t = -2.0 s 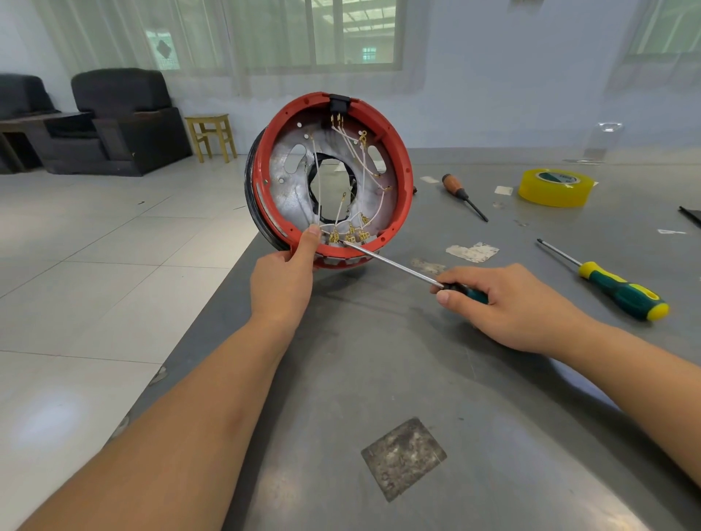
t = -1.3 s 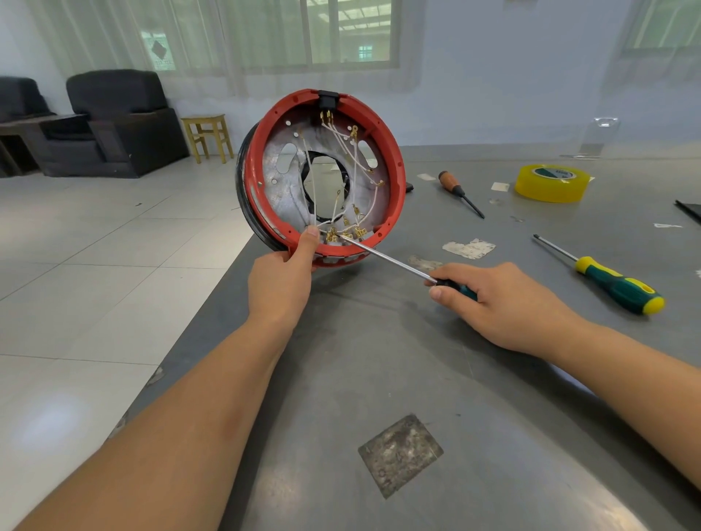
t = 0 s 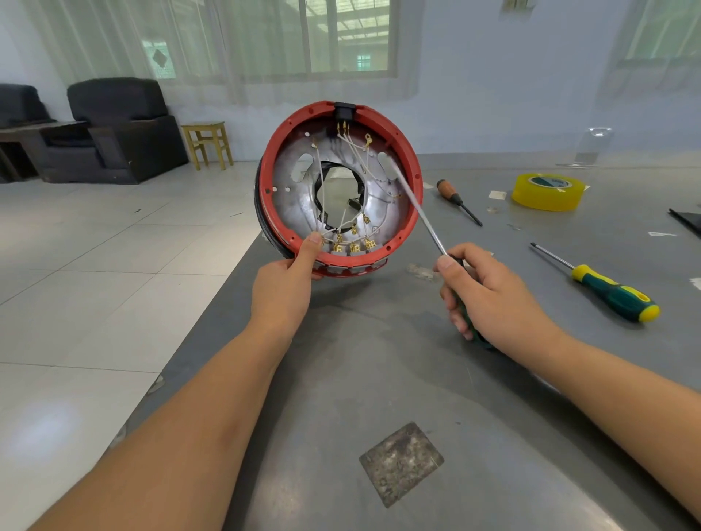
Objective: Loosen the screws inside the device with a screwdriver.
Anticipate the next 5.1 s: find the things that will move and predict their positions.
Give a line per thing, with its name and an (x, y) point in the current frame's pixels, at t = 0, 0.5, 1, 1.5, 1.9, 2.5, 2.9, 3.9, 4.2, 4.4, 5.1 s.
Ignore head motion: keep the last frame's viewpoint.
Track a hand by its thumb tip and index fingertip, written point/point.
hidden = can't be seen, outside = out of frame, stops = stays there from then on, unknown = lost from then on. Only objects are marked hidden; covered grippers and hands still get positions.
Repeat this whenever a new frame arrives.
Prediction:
round red and black appliance base: (338, 188) (386, 188) (407, 191) (401, 188) (401, 189) (391, 183) (323, 166) (336, 190) stops
long teal-handled screwdriver: (446, 257) (472, 253) (484, 256) (483, 250) (485, 250) (469, 254) (485, 225) (441, 281) (447, 278) stops
left hand: (313, 231)/(307, 285) (362, 235)/(362, 299) (375, 233)/(379, 299) (368, 234)/(381, 298) (373, 249)/(381, 299) (356, 240)/(367, 278) (328, 221)/(333, 268) (322, 239)/(326, 289) (322, 239)/(328, 286) (323, 239)/(325, 287) (319, 241)/(333, 285)
right hand: (440, 257)/(439, 273) (435, 237)/(445, 254) (442, 239)/(450, 249) (441, 237)/(452, 247) (445, 235)/(453, 245) (443, 273)/(444, 254) (468, 239)/(467, 210) (455, 296)/(445, 276) (463, 291)/(450, 266) (466, 289)/(449, 267) (466, 291)/(449, 273)

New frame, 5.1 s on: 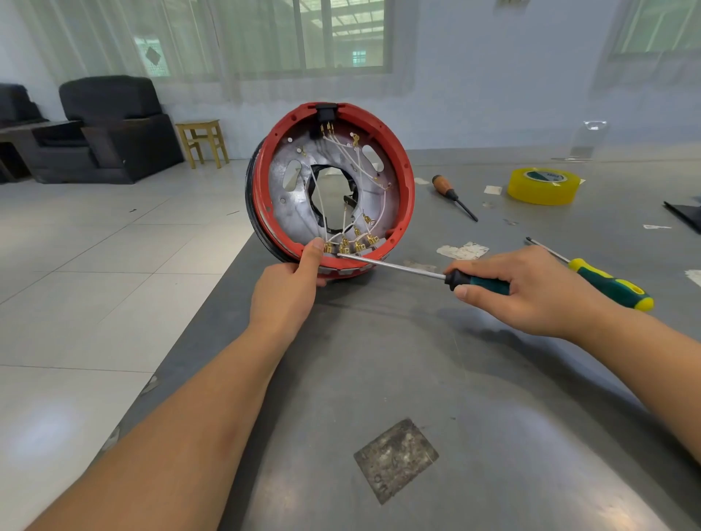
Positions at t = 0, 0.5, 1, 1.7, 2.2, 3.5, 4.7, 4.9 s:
round red and black appliance base: (330, 191) (327, 191) (332, 188) (333, 186) (321, 186) (306, 183) (331, 196) (341, 196)
long teal-handled screwdriver: (445, 277) (443, 280) (447, 269) (450, 265) (443, 270) (408, 287) (494, 259) (488, 267)
left hand: (313, 239)/(328, 282) (312, 239)/(328, 281) (318, 235)/(307, 293) (316, 236)/(305, 291) (314, 236)/(309, 293) (297, 228)/(298, 288) (308, 231)/(298, 287) (312, 232)/(305, 287)
right hand: (461, 287)/(443, 268) (457, 290)/(442, 273) (467, 273)/(447, 257) (468, 271)/(447, 254) (462, 276)/(444, 265) (418, 293)/(413, 301) (505, 264)/(516, 268) (499, 270)/(509, 270)

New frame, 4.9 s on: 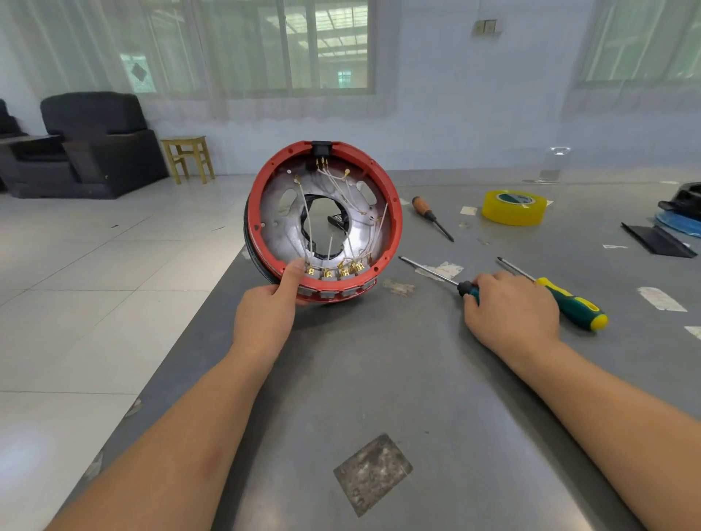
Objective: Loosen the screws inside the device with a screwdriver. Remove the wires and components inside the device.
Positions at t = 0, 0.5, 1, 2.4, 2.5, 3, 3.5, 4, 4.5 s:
round red and black appliance base: (323, 221) (345, 231) (345, 270) (340, 297) stops
white wire with brass terminals: (379, 233) (403, 243) (405, 256) (387, 249) (392, 245) (408, 249) (420, 258) (420, 257) (408, 249)
left hand: (295, 256)/(289, 308) (300, 255)/(305, 315) (333, 272)/(325, 269) (330, 253)/(336, 262) (335, 260)/(341, 265) (340, 269)/(346, 270) (346, 263)/(353, 266) (351, 247)/(360, 264) (343, 261)/(350, 274)
right hand: (471, 289)/(480, 289) (393, 244)/(403, 241) (393, 267)/(414, 276) (389, 262)/(383, 260) (385, 261)/(380, 270) (391, 255)/(388, 264) (368, 263)/(369, 262) (372, 256)/(370, 260) (392, 251)/(387, 257)

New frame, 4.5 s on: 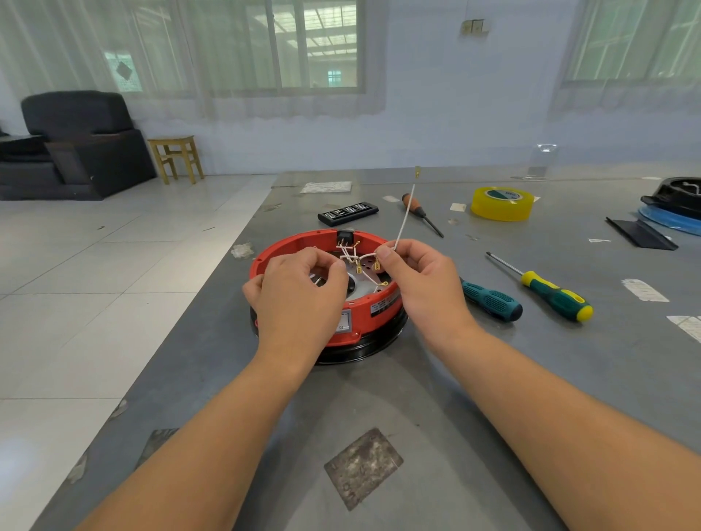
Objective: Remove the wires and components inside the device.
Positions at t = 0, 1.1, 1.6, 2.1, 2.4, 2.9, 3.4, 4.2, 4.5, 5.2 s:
white wire with brass terminals: (396, 243) (361, 236) (366, 235) (382, 235) (449, 210) (479, 216) (465, 235) (463, 234) (476, 229) (476, 229)
left hand: (332, 256)/(339, 269) (342, 251)/(347, 260) (351, 248)/(359, 255) (363, 255)/(371, 261) (396, 248)/(394, 258) (428, 284)/(409, 258) (428, 284)/(409, 259) (428, 284)/(409, 258) (422, 262)/(407, 246) (294, 274)/(258, 257)
right hand: (381, 246)/(376, 251) (368, 253)/(373, 246) (363, 265)/(363, 261) (376, 261)/(373, 266) (446, 229)/(441, 237) (487, 225)/(489, 228) (478, 233)/(486, 229) (456, 239)/(462, 225) (436, 236)/(428, 226) (393, 260)/(382, 279)

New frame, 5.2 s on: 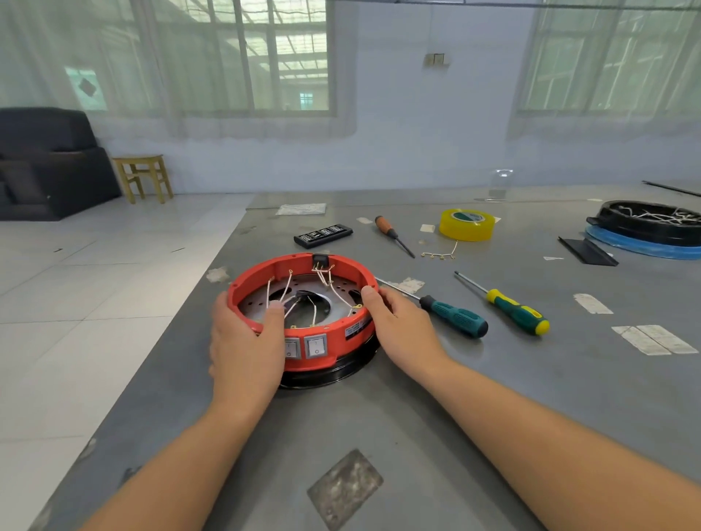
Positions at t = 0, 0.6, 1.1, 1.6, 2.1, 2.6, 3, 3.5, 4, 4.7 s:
round red and black appliance base: (306, 317) (329, 244) (329, 233) (301, 231) (272, 225) (255, 228) (267, 227) (273, 227) (281, 229) (247, 229)
long teal-handled screwdriver: (424, 301) (424, 301) (424, 301) (424, 301) (418, 299) (365, 294) (365, 303) (373, 303) (369, 306) (351, 312)
left hand: (272, 300)/(236, 284) (306, 291)/(260, 232) (326, 302)/(295, 270) (315, 307)/(273, 270) (299, 298)/(261, 277) (281, 300)/(245, 278) (272, 303)/(238, 267) (272, 306)/(240, 269) (276, 312)/(238, 265) (266, 308)/(225, 282)
right hand: (368, 283)/(358, 301) (367, 282)/(395, 237) (373, 273)/(384, 246) (368, 288)/(368, 263) (425, 302)/(430, 299) (372, 303)/(369, 286) (384, 312)/(379, 300) (392, 311)/(385, 295) (388, 312)/(381, 300) (368, 319)/(370, 312)

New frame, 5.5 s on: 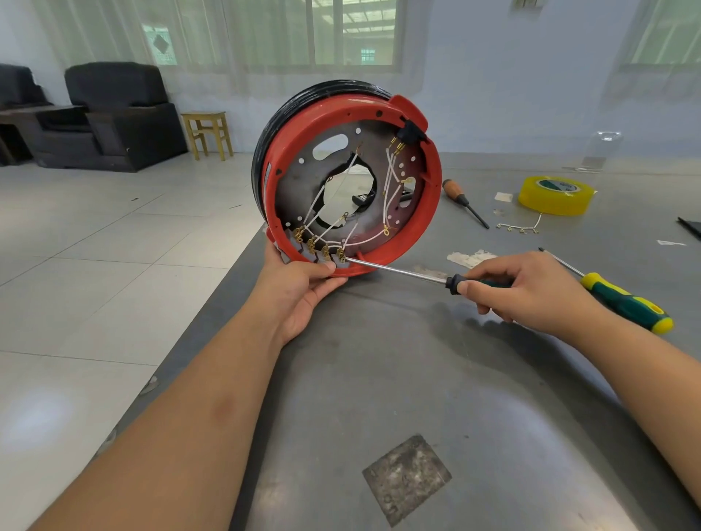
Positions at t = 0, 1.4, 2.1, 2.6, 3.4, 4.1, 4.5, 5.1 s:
round red and black appliance base: (346, 180) (337, 179) (344, 178) (348, 176) (329, 173) (315, 172) (300, 174) (284, 173)
long teal-handled screwdriver: (446, 281) (452, 275) (445, 272) (445, 274) (436, 273) (423, 277) (414, 278) (404, 280)
left hand: (334, 275)/(302, 225) (333, 268)/(304, 231) (333, 268)/(299, 227) (335, 269)/(298, 223) (329, 265)/(285, 221) (324, 261)/(276, 226) (319, 258)/(273, 232) (316, 252)/(280, 238)
right hand: (461, 281)/(460, 290) (472, 283)/(462, 269) (464, 285)/(454, 268) (466, 282)/(456, 266) (459, 283)/(450, 265) (443, 287)/(439, 274) (433, 288)/(425, 272) (423, 288)/(417, 279)

